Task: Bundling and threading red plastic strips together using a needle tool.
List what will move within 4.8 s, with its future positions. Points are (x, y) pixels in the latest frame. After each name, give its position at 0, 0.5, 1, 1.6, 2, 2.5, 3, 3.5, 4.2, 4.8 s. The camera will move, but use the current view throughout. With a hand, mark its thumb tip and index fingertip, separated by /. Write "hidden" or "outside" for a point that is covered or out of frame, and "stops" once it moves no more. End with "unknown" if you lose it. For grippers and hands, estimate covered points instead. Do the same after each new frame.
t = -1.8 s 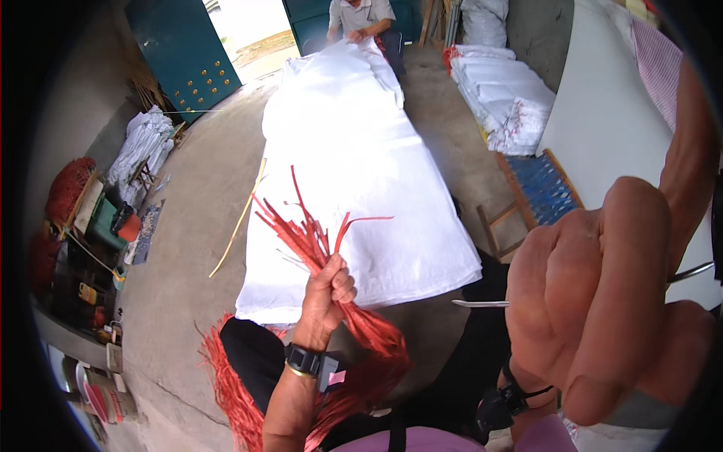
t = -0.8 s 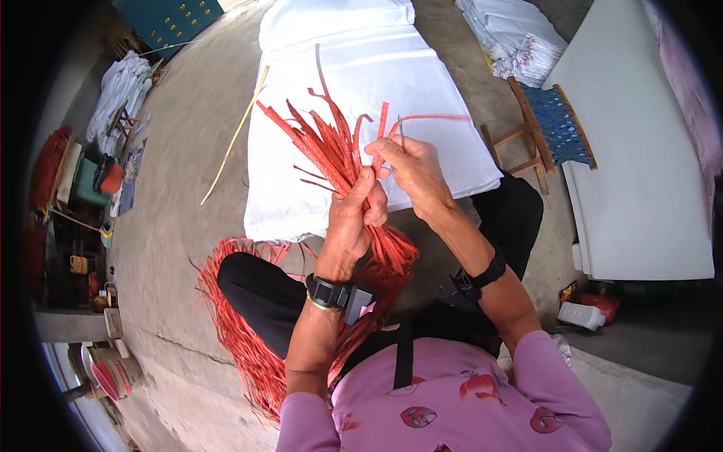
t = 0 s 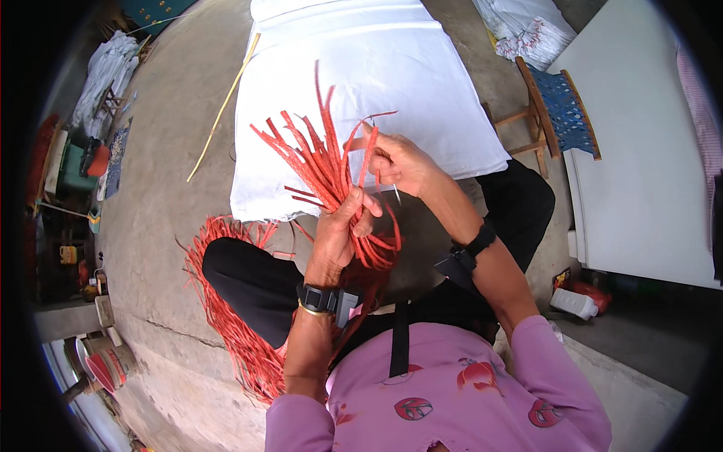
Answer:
bundle of red plastic strips: (367, 243) (368, 251) (372, 256) (380, 259) (383, 258) (384, 253) (388, 243) (386, 248) (392, 257) (377, 244)
large metal needle: (384, 160) (402, 145) (386, 178) hidden hidden hidden hidden hidden hidden hidden
left hand: (359, 189)/(372, 204) (370, 198)/(379, 214) (373, 207)/(381, 220) (373, 205)/(382, 212) (378, 214)/(382, 209) (378, 205)/(389, 204) (371, 201)/(385, 194) (371, 203)/(387, 195) (394, 214)/(407, 210) (354, 205)/(364, 204)
right hand: (370, 130)/(355, 150) (386, 120)/(379, 140) (361, 154)/(354, 165) (362, 191)/(366, 186) (387, 184)/(387, 205) (391, 190)/(395, 208) (391, 209)/(388, 217) (383, 216)/(386, 223) (384, 235)/(398, 248) (407, 203)/(412, 204)

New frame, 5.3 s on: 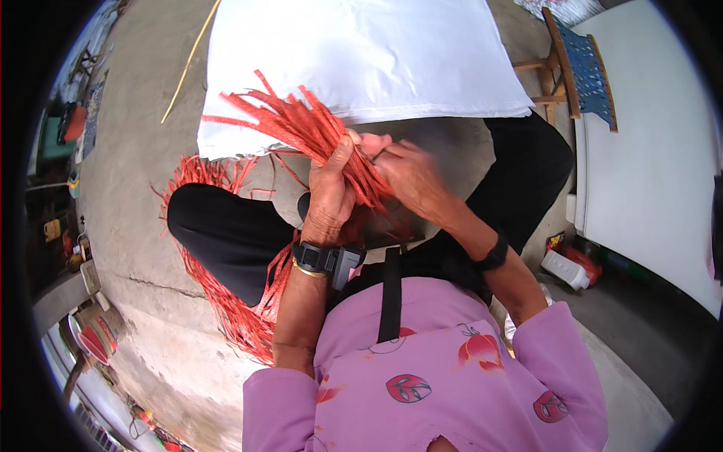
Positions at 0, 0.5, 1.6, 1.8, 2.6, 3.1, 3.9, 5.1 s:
bundle of red plastic strips: (364, 181) (373, 182) (370, 179) (366, 177) (366, 201) (370, 202) (369, 193) (394, 189)
large metal needle: hidden hidden hidden hidden (376, 69) (383, 75) (413, 70) (413, 76)
left hand: (350, 136)/(363, 139) (341, 112)/(359, 125) (334, 96)/(339, 137) (325, 93)/(324, 130) (377, 133)/(365, 147) (379, 132)/(369, 146) (365, 114)/(371, 124) (403, 109)/(403, 105)
right hand: (382, 168)/(384, 164) (377, 160)/(393, 131) (372, 191)/(381, 205) (386, 164)/(389, 151) (350, 99)/(354, 76) (364, 98)/(368, 104) (395, 89)/(391, 99) (404, 93)/(400, 90)

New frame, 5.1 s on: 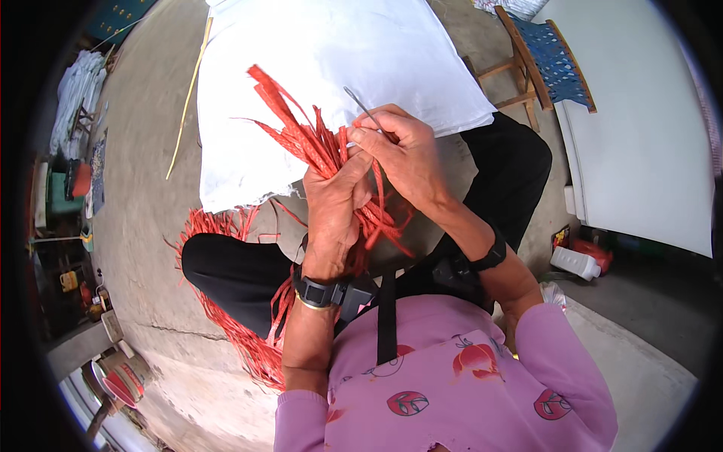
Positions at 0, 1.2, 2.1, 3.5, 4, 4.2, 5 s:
bundle of red plastic strips: (371, 220) (354, 223) (369, 208) (401, 187) (399, 170) (402, 169) (399, 158)
large metal needle: (371, 115) (383, 137) (377, 144) (458, 103) (469, 78) (477, 76) (395, 95)
white woven sack: (333, 68) (333, 68) (333, 68) (333, 68) (333, 68) (333, 68) (316, 47)
single red plastic strip: (380, 186) (354, 190) (456, 151) (451, 157) (454, 159) (460, 152) hidden
left hand: (365, 148)/(366, 144) (362, 150)/(357, 143) (342, 141)/(353, 147) (429, 124)/(415, 110) (428, 106)/(418, 106) (427, 101)/(415, 101) (358, 73)/(367, 88)
right hand: (365, 132)/(363, 130) (388, 142)/(415, 146) (392, 146)/(390, 143) (465, 105)/(471, 103) (466, 95)/(470, 95) (459, 82)/(468, 84) (389, 97)/(395, 81)

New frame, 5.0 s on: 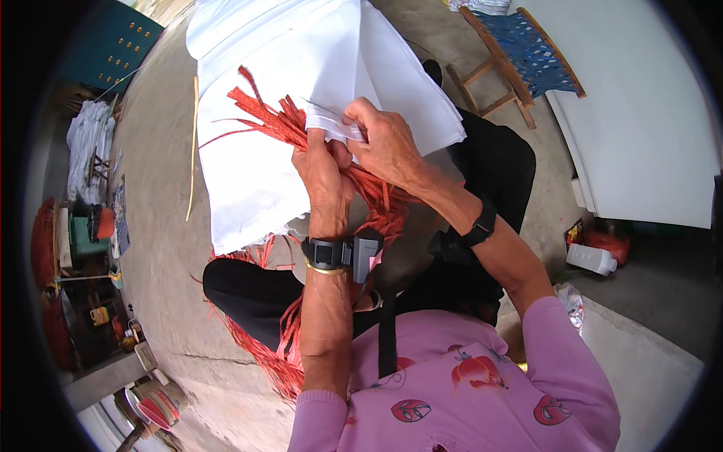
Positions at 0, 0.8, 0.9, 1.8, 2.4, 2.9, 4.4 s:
bundle of red plastic strips: (373, 190) (366, 214) (367, 219) (350, 226) (326, 238) (319, 244) (284, 191)
large metal needle: (361, 130) hidden hidden hidden hidden hidden (262, 151)
white woven sack: (288, 96) (277, 105) (277, 105) (275, 108) (280, 114) (268, 111) (266, 107)
single red plastic strip: hidden (390, 188) (389, 189) (378, 202) (361, 196) (348, 190) (324, 201)
left hand: (321, 119)/(332, 131) (350, 145)/(339, 138) (360, 145)/(347, 134) (324, 157)/(316, 155) (276, 178)/(271, 173) (259, 196)/(249, 184) (280, 174)/(261, 163)
right hand: (357, 133)/(359, 117) (366, 138)/(384, 139) (360, 143)/(378, 142) (340, 159)/(360, 153) (348, 147)/(367, 144) (311, 151)/(325, 149) (293, 162)/(306, 156)

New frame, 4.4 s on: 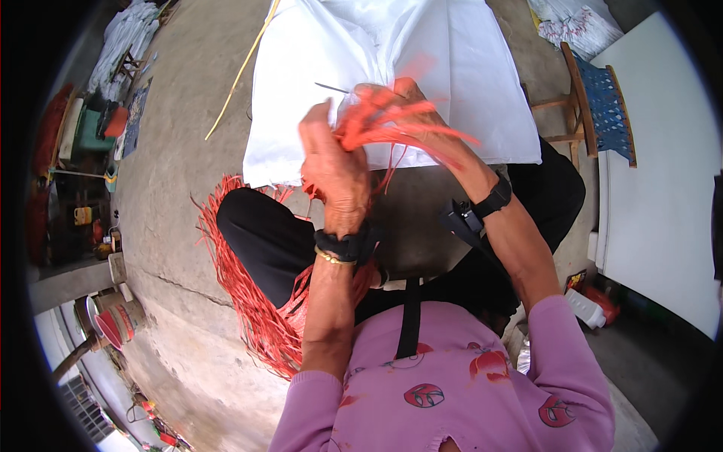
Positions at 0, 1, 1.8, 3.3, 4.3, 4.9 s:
bundle of red plastic strips: (350, 141) (379, 203) (384, 191) (398, 180) (394, 177) (376, 177)
large metal needle: (342, 90) (347, 92) (360, 115) hidden (408, 30) (374, 77)
white woven sack: (356, 47) (358, 48) (352, 50) (365, 39) (367, 15) (361, 9)
single red plastic strip: (391, 167) (404, 167) (419, 161) (432, 144) (419, 115) (395, 137)
left hand: (350, 122)/(337, 103) (368, 139)/(349, 116) (336, 130)/(332, 120) (358, 107)/(355, 115) (362, 75)/(365, 59) (351, 73)/(363, 69)
right hand: (377, 115)/(384, 114) (369, 90)/(401, 102) (393, 103)/(414, 104) (387, 72)/(429, 72) (419, 77)/(416, 82) (411, 114)/(415, 119)

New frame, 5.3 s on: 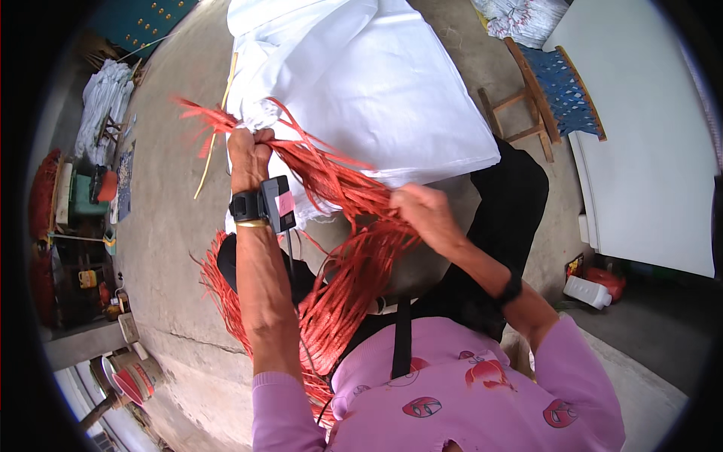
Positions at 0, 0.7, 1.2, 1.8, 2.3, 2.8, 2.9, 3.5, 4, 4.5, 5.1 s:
bundle of red plastic strips: (345, 192) (365, 218) (342, 218) (276, 252) (342, 288) (348, 309) (348, 308) (318, 358) (297, 378) (288, 369) (290, 367)
large metal needle: (480, 164) (609, 237) (551, 165) (407, 62) hidden hidden hidden hidden hidden hidden hidden
white woven sack: (288, 56) (303, 81) (308, 70) outside hidden hidden hidden hidden hidden hidden hidden
single red plastic strip: (328, 153) (446, 182) (361, 181) (280, 4) hidden hidden hidden hidden hidden hidden hidden
left hand: (257, 115)/(262, 106) (293, 148)/(297, 144) (318, 147)/(324, 157) (240, 201)/(244, 195) (301, 228)/(314, 221) (331, 379)/(332, 377) (338, 387)/(339, 386) (346, 395)/(349, 396) (327, 415)/(331, 417) (313, 406)/(316, 408) (306, 396)/(310, 399)
right hand: (401, 194)/(402, 208) (622, 241)/(612, 246) (334, 146)/(348, 155) (400, 69)/(399, 83) (537, 294)/(551, 297) (609, 315)/(610, 336) (576, 222)/(598, 239) (249, 98)/(291, 120) (378, 286)/(404, 286) (476, 373)/(482, 355) (498, 382)/(493, 370)

